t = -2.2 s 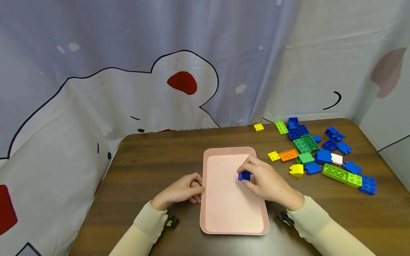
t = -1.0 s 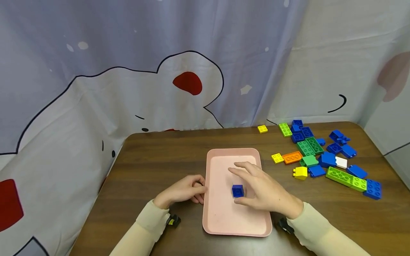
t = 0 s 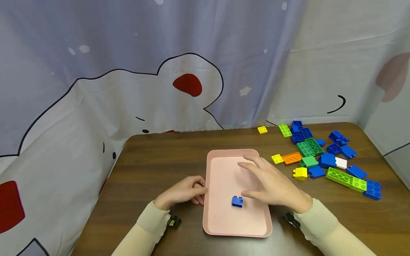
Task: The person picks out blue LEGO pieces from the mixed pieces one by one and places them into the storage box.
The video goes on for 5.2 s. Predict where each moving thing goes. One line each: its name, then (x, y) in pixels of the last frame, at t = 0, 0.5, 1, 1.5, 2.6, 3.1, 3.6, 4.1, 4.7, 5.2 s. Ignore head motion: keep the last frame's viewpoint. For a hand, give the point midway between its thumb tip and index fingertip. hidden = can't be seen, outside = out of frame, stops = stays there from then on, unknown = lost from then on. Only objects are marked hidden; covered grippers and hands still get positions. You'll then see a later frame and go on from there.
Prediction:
tall blue brick: (328, 161) (326, 161) (324, 160) (313, 154) (253, 179) (252, 179) (252, 179) (247, 188) stops
right hand: (238, 177) (288, 153) (319, 160) (305, 152) (246, 179) (245, 179) (244, 180) (245, 179) (290, 169) (305, 171)

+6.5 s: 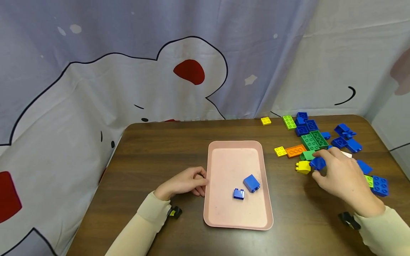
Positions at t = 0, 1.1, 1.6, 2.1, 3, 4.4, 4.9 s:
blue two-stud brick: (318, 164) (265, 193) (259, 191) (255, 194) (252, 197) stops
left hand: (206, 181) (207, 174) (207, 166) (208, 168) stops
right hand: (308, 164) (258, 192) (253, 190) (247, 193) (290, 178) (376, 177) (370, 178)

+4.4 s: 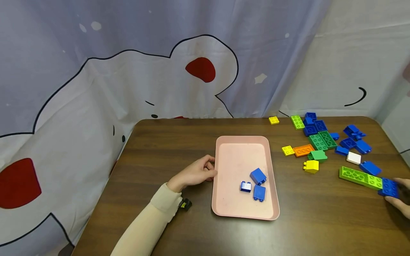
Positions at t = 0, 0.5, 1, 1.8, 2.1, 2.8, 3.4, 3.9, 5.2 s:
blue six-stud brick: (389, 188) (388, 188) (383, 182) (294, 177) (272, 182) (238, 196) (234, 200) stops
right hand: (386, 180) (379, 180) (370, 174) (285, 178) (264, 182) (231, 195) (229, 193) (248, 182) (341, 157)

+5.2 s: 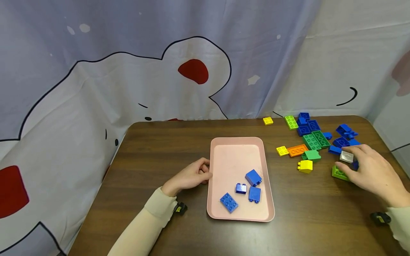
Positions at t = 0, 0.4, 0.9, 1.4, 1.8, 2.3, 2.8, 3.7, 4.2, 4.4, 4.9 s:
blue two-stud brick: (356, 166) (361, 164) (363, 166) (361, 163) (335, 164) (298, 177) (274, 195) (256, 210) (248, 209) stops
right hand: (334, 156) (350, 162) (355, 165) (350, 161) (323, 162) (288, 176) (264, 194) (244, 210) (249, 201) (260, 191) (293, 169)

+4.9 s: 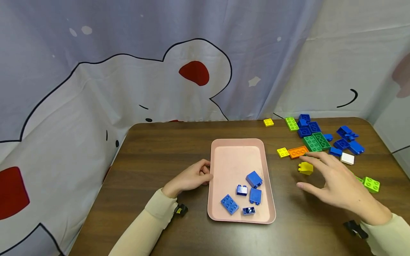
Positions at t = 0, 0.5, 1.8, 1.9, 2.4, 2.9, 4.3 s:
small narrow blue brick: (336, 152) (336, 152) (332, 158) (332, 158) (326, 156) (295, 165) (237, 198)
right hand: (294, 171) (318, 156) (326, 159) (326, 159) (318, 157) (291, 165) (239, 201)

